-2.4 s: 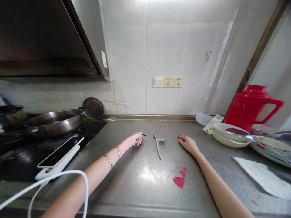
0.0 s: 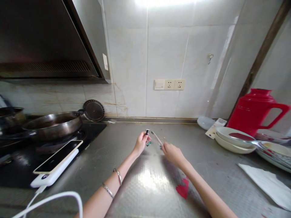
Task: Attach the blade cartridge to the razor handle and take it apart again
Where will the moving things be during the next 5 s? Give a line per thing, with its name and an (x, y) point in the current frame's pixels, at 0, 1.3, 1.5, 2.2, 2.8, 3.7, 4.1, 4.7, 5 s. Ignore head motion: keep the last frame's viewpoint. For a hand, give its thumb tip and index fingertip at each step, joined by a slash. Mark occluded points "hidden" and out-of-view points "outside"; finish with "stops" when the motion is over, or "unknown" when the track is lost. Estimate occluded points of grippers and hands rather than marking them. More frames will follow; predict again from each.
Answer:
black and silver razor handle: (146, 135) (150, 141) stops
white toothbrush: (159, 140) (166, 135) stops
left hand: (148, 135)/(149, 135) (152, 141)/(154, 142) (152, 141)/(154, 143) (152, 141)/(154, 143) (152, 141)/(154, 143) (151, 140)/(153, 142) (152, 140)/(154, 142) stops
right hand: (163, 146)/(164, 150) (169, 138)/(164, 134) stops

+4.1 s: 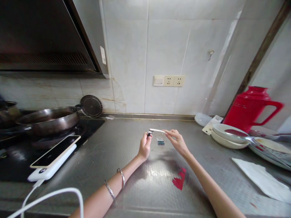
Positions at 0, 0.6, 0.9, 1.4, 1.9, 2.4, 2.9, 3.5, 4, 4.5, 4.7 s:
white toothbrush: (164, 132) (163, 132) (163, 132) (166, 128) (162, 142) (158, 146) (159, 147) (159, 144) (171, 132) (166, 130) (166, 133)
left hand: (150, 136)/(152, 138) (151, 137)/(153, 139) (151, 138)/(153, 139) (152, 137)/(152, 137) (146, 134)/(149, 132) (149, 136)/(152, 134) (152, 137)/(152, 134) (153, 137)/(153, 134) (150, 133)/(153, 135) (152, 134)/(155, 138) (152, 135)/(155, 139)
right hand: (167, 134)/(163, 130) (166, 134)/(162, 131) (167, 134)/(162, 130) (169, 133)/(165, 129) (162, 148)/(160, 139) (157, 155)/(157, 145) (157, 154)/(159, 144) (157, 150)/(159, 141) (173, 130)/(165, 137) (168, 128)/(171, 137) (168, 130)/(171, 138)

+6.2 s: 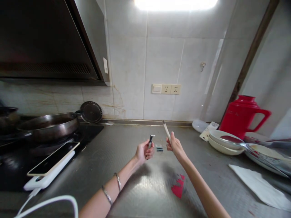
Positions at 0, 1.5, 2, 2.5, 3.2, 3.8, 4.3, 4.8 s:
black and silver razor handle: (151, 142) (149, 145) (148, 143) (148, 143) (147, 142) (145, 144) (146, 149) (149, 146)
white toothbrush: (169, 136) (154, 150) (152, 150) (150, 150) (153, 155) (164, 145) (159, 147) (164, 145)
left hand: (150, 140)/(152, 146) (150, 139)/(148, 150) (149, 137)/(147, 149) (149, 138)/(147, 148) (149, 137)/(146, 148) (147, 136)/(145, 148) (151, 142)/(147, 152) (151, 141)/(146, 151)
right hand: (171, 132)/(169, 142) (154, 154)/(152, 164) (154, 152)/(150, 163) (151, 152)/(148, 163) (154, 158)/(150, 170) (166, 149)/(162, 154) (163, 141)/(170, 153) (165, 140)/(172, 152)

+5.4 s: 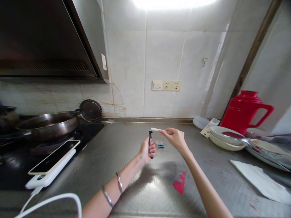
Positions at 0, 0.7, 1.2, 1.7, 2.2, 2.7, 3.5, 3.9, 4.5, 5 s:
black and silver razor handle: (151, 143) (149, 143) (149, 144) (148, 142) (146, 137) (146, 138) (145, 141) stops
white toothbrush: (163, 131) (162, 135) (164, 135) (164, 133) (165, 141) (157, 156) stops
dark razor blade cartridge: (161, 145) (161, 145) (161, 145) (161, 145) (161, 145) (161, 145) (161, 145) (161, 145) (160, 143) (156, 137)
left hand: (150, 134)/(151, 144) (149, 138)/(149, 146) (149, 137)/(149, 145) (149, 133)/(148, 144) (145, 130)/(145, 141) (145, 130)/(146, 142) (146, 134)/(144, 144) (147, 135)/(144, 145) (147, 135)/(144, 145) (145, 135)/(147, 141)
right hand: (161, 130)/(164, 135) (161, 134)/(163, 139) (162, 134)/(164, 138) (164, 133)/(164, 135) (163, 135)/(162, 143) (156, 149)/(158, 151) (162, 142)/(161, 143) (161, 145)/(160, 146) (162, 144)/(161, 146) (159, 138)/(157, 139)

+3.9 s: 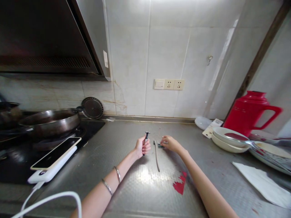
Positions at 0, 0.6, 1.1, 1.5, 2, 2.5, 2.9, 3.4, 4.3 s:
black and silver razor handle: (145, 141) (145, 141) (145, 141) (153, 141) (154, 142) (154, 143) (154, 143) (151, 141) (153, 144)
dark razor blade cartridge: (161, 144) (161, 143) (157, 137) (158, 133) (155, 131) (155, 133) (155, 133) (152, 130) (151, 137)
left hand: (147, 135)/(145, 144) (147, 134)/(145, 144) (145, 134)/(148, 140) (156, 141)/(156, 141) (157, 143)/(157, 143) (157, 143)/(157, 143) (158, 143)/(157, 144) (155, 139)/(155, 140) (149, 139)/(147, 141)
right hand: (162, 144)/(161, 145) (163, 143)/(162, 145) (160, 137)/(157, 138) (160, 134)/(157, 133) (160, 133)/(157, 132) (160, 133)/(157, 133) (160, 134)/(157, 134) (160, 132)/(158, 129) (154, 146)/(157, 152)

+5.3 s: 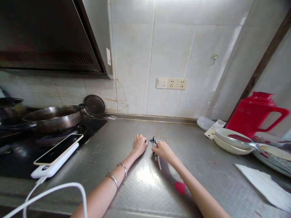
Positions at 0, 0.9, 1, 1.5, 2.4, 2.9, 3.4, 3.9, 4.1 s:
green razor blade cartridge: (149, 140) (146, 135) (149, 135) (155, 140) (153, 137) (153, 136) (163, 143) stops
left hand: (148, 142)/(147, 142) (144, 137)/(145, 137) (147, 137)/(147, 137) (153, 140)/(155, 140) (156, 139)/(155, 139) (155, 137)/(155, 137) (156, 145)/(152, 148) (155, 150)/(151, 153) (154, 150)/(151, 152)
right hand: (155, 148)/(156, 152) (156, 143)/(156, 146) (157, 140)/(156, 140) (158, 140)/(156, 139) (159, 136)/(158, 135) (157, 137)/(156, 137) (167, 142)/(166, 143) stops

